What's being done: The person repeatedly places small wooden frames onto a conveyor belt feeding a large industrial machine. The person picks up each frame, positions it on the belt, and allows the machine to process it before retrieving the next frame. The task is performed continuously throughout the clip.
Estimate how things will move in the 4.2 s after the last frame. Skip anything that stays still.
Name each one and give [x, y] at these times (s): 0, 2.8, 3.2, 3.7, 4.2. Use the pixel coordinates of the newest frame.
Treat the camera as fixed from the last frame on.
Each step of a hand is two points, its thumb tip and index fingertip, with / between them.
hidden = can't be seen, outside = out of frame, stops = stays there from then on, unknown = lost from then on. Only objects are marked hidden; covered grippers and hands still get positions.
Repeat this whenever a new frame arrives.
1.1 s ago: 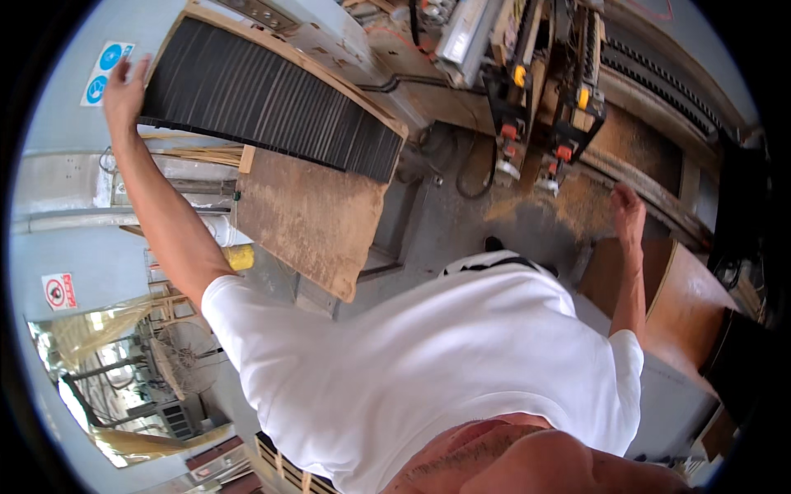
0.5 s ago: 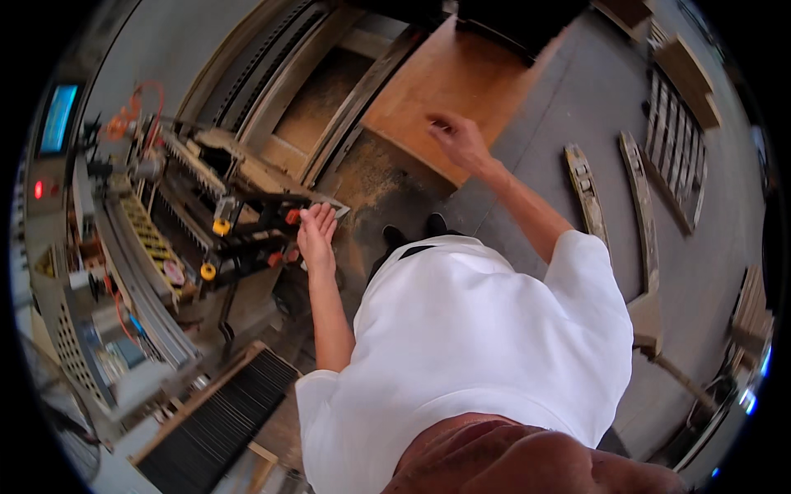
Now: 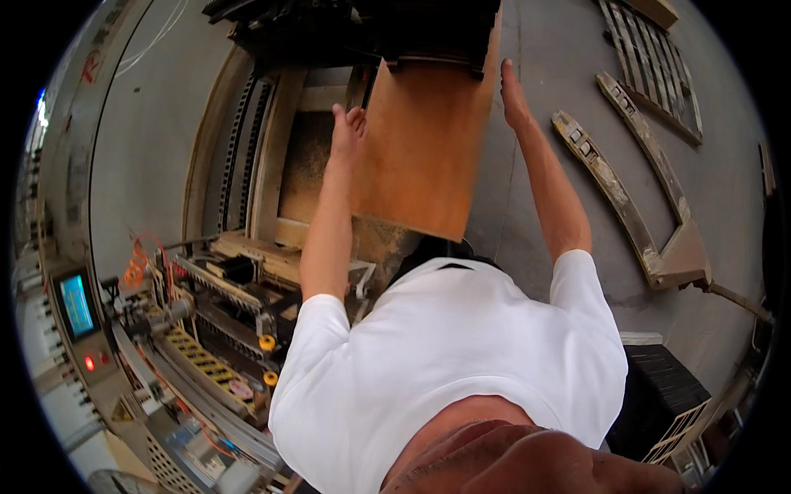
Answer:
small wooden frame: hidden [185, 347] [193, 319] [236, 355] [319, 422]
small wooden frame: hidden hidden [208, 285] [206, 320] [210, 331]
left hand: [336, 108]/[359, 110] [240, 350]/[240, 343] [198, 318]/[207, 310] [261, 350]/[259, 345] [357, 408]/[355, 403]

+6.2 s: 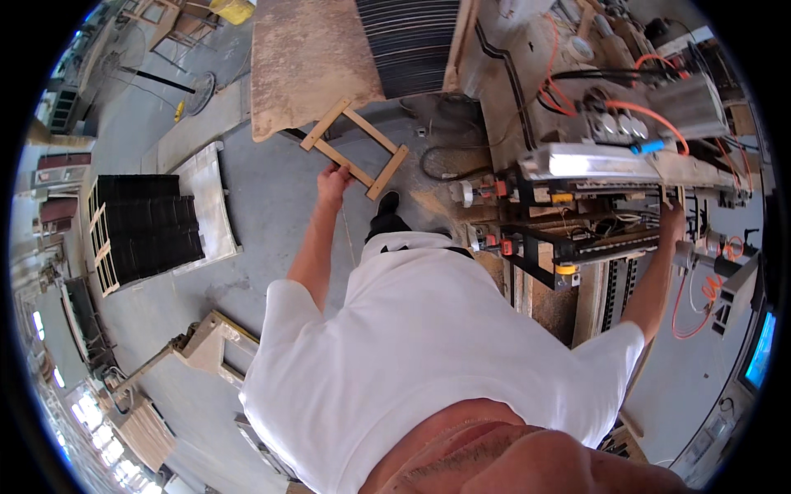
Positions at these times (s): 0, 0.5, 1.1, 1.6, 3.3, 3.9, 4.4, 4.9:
small wooden frame: [355, 148] [331, 80] [351, 80] stops
small wooden frame: [672, 195] hidden hidden hidden [671, 214] [627, 225] [480, 208] [424, 191]
small wooden frame: hidden hidden hidden hidden hidden [647, 316] [661, 218] [675, 206]
left hand: [346, 163]/[348, 162] [320, 92]/[322, 92] [341, 90]/[342, 90] [342, 97]/[336, 89] [653, 214]/[646, 209] [609, 226]/[609, 226] [443, 209]/[447, 201] [403, 194]/[402, 190]
right hand: [668, 204]/[672, 200] [505, 232]/[505, 230] [418, 288]/[416, 287] [415, 276]/[413, 273] unknown

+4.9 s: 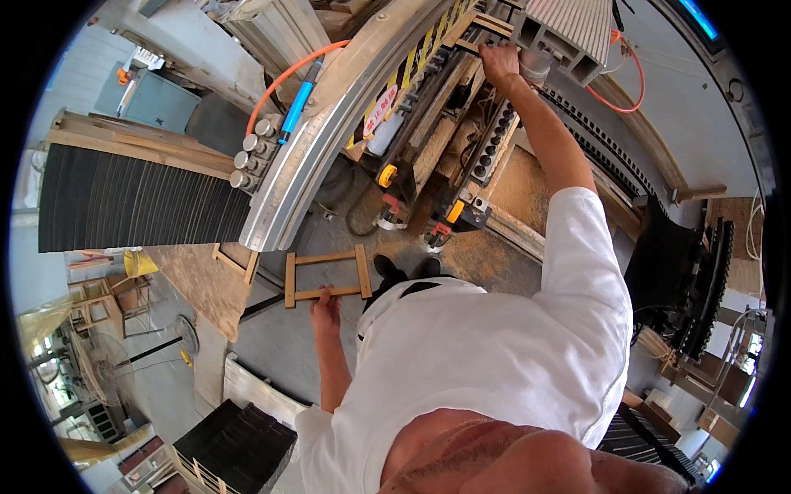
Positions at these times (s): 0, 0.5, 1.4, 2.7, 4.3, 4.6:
small wooden frame: [328, 275] [328, 280] [240, 301] [226, 251] [232, 257] [232, 257]
left hand: [324, 289]/[324, 285] [329, 291]/[327, 288] [244, 313]/[244, 311] [264, 264]/[257, 255] [444, 151]/[446, 143] [485, 63]/[482, 66]
right hand: [490, 60]/[484, 51] [490, 55]/[486, 52] [406, 141]/[402, 133] [415, 316]/[417, 313] unknown

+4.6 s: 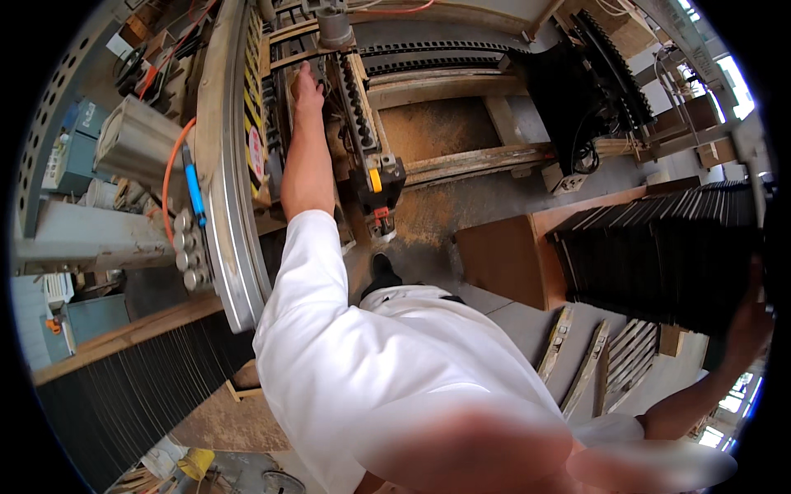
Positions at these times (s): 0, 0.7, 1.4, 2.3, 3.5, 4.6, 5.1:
small wooden frame: [297, 44] [319, 131] [327, 287] [334, 345] [247, 377] stops
small wooden frame: [754, 179] [371, 90] [294, 56] [292, 45] hidden [309, 50] [309, 50]
left hand: [307, 65]/[307, 70] [332, 148]/[334, 145] [340, 312]/[334, 306] [342, 352]/[342, 351] [255, 384]/[256, 385] [353, 294]/[354, 292] [362, 242]/[364, 242]
right hand: [759, 263]/[766, 241] [391, 115]/[378, 109] [311, 71]/[306, 72] [304, 55]/[298, 54] [422, 265]/[420, 262] unknown

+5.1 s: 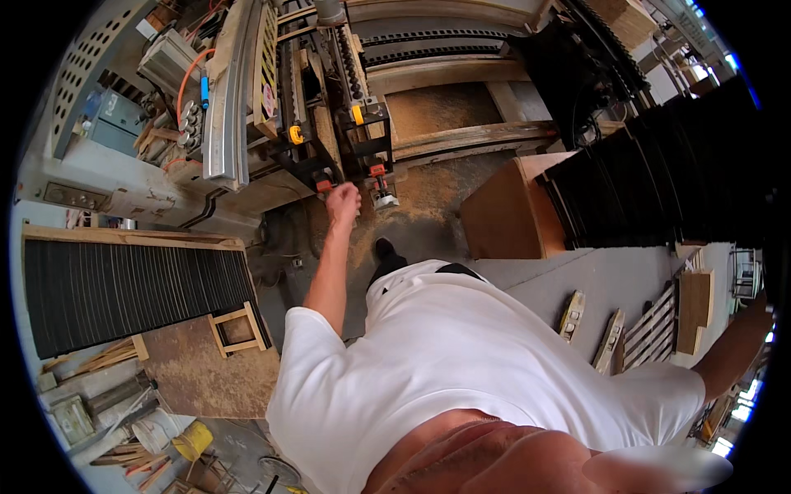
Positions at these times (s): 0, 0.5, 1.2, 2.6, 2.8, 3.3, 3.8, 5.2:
small wooden frame: [297, 22] [297, 22] [304, 43] [321, 237] [324, 247] [315, 299] [247, 360] [232, 326]
small wooden frame: hidden [672, 19] [388, 31] [294, 27] [293, 27] [295, 24] [299, 18] [299, 18]
left hand: [353, 186]/[356, 186] [307, 50]/[313, 53] [326, 76]/[328, 74] [335, 270]/[335, 270] [339, 276]/[336, 278] [330, 316]/[328, 319] [264, 373]/[266, 372] [328, 263]/[329, 261]

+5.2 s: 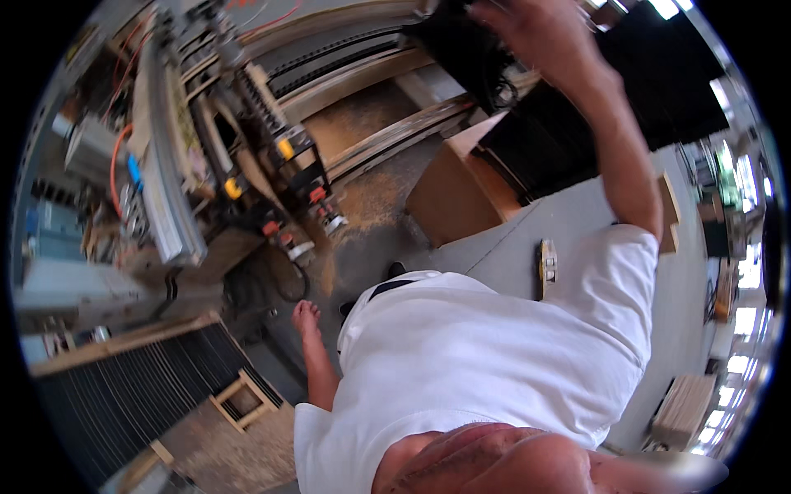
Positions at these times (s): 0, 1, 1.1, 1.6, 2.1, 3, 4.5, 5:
small wooden frame: [201, 72] [201, 72] [201, 72] [221, 85] [254, 177] [282, 248] [302, 353] [260, 408]
small wooden frame: hidden outside outside [310, 35] [223, 94] [211, 86] [204, 77] [183, 90]
left hand: [305, 300]/[305, 298] [228, 101]/[229, 105] [216, 90]/[217, 98] [229, 96]/[231, 95] [279, 222]/[274, 216] [304, 274]/[302, 275] [322, 362]/[323, 364] [275, 420]/[277, 419]
right hand: [472, 26]/[466, 4] [591, 24]/outside [538, 24]/[523, 6] [347, 57]/[341, 50] [241, 109]/[234, 108] [228, 97]/[221, 98] [212, 80]/[210, 76] [269, 192]/[261, 192]

